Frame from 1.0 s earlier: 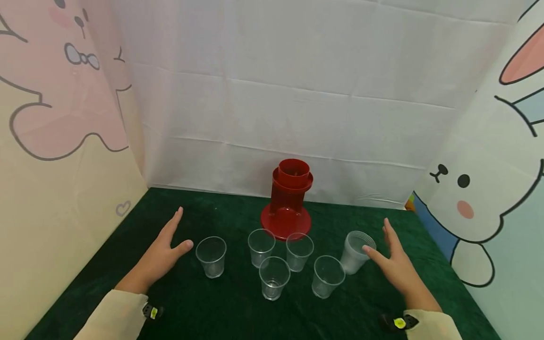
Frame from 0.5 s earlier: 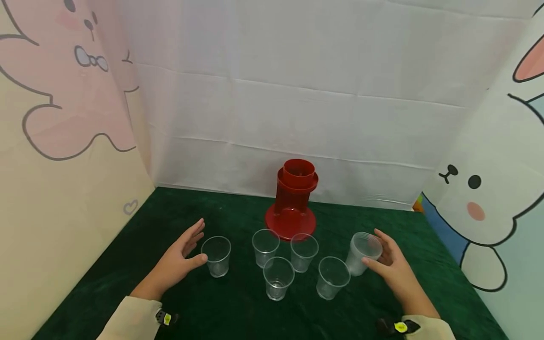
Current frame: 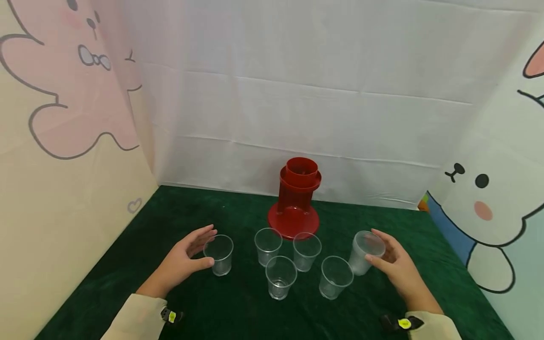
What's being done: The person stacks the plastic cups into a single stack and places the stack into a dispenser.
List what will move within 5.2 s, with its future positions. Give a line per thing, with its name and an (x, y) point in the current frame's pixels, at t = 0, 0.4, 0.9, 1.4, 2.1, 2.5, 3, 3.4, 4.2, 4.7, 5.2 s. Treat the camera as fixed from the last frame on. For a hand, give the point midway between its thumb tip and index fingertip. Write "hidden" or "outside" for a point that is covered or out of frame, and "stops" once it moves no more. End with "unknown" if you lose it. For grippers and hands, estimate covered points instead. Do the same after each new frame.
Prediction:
clear plastic cup: (219, 254) (219, 254) (219, 254) (219, 255) (220, 256) (220, 248) (227, 236) (240, 229) (283, 214) (313, 214) (330, 207)
left hand: (211, 242) (214, 243) (217, 245) (218, 246) (219, 247) (219, 240) (227, 228) (241, 221) (285, 206) (315, 204) (333, 195)

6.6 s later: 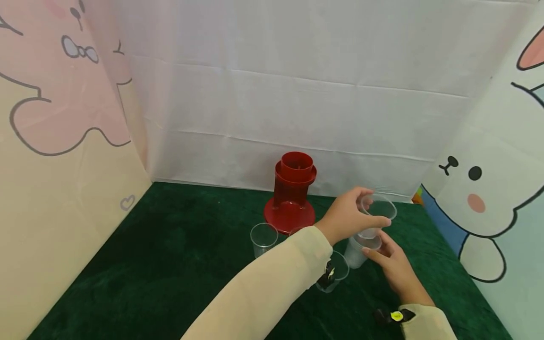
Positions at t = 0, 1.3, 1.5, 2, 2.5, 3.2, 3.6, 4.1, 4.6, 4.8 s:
clear plastic cup: (374, 214) (364, 239) stops
left hand: (380, 207) (367, 232) (365, 234) (363, 234) (362, 229) (347, 218) (321, 210) (298, 215) (273, 216) (266, 217)

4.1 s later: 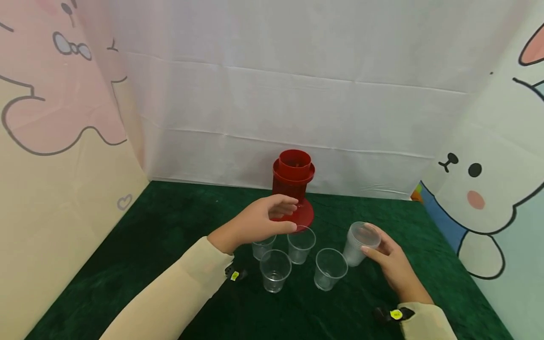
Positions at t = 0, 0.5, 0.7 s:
left hand: (296, 214) (271, 215) (264, 216)

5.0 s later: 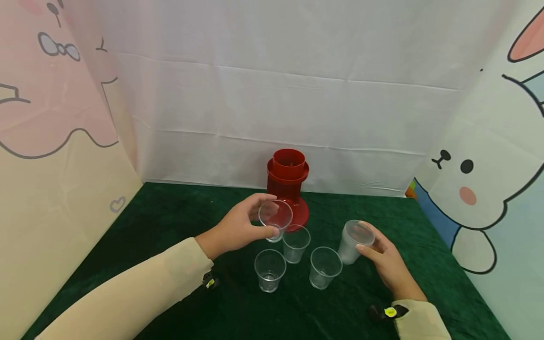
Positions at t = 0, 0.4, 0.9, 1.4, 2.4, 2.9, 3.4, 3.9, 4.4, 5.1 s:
clear plastic cup: (275, 220) (290, 215) (307, 204) (322, 202) (346, 200) (359, 206) (366, 212) (365, 221) (361, 226) (357, 236)
left hand: (275, 214) (288, 205) (305, 193) (322, 190) (348, 189) (362, 195) (369, 202) (368, 212) (365, 217) (358, 227)

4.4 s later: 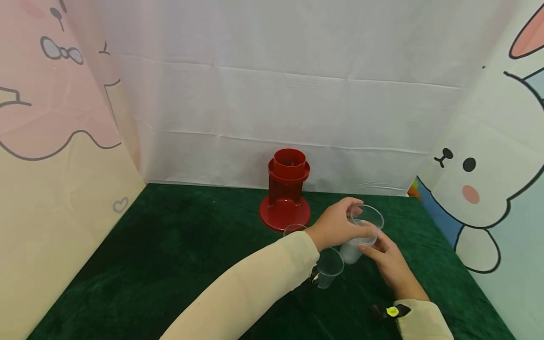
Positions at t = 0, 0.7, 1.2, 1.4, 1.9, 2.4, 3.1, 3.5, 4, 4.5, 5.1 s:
clear plastic cup: (364, 226) (360, 235) stops
left hand: (368, 217) (361, 227) (357, 229) (357, 230) (357, 227) (363, 219) (338, 220) (302, 228) (277, 241) (257, 243) (253, 245)

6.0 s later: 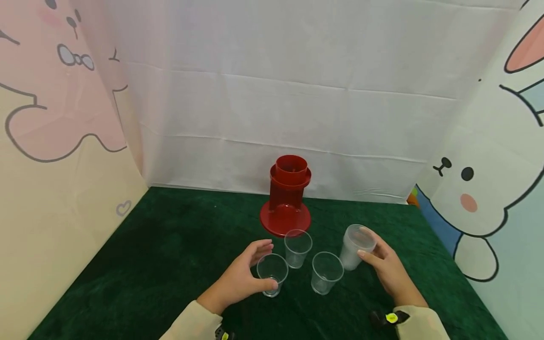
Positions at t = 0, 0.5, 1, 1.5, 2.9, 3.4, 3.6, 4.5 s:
clear plastic cup: (272, 274) (274, 274) (274, 275) (275, 273) (293, 271) (302, 243) (306, 235) (323, 217)
left hand: (272, 259) (271, 261) (273, 265) (273, 263) (288, 263) (296, 235) (301, 227) (322, 207)

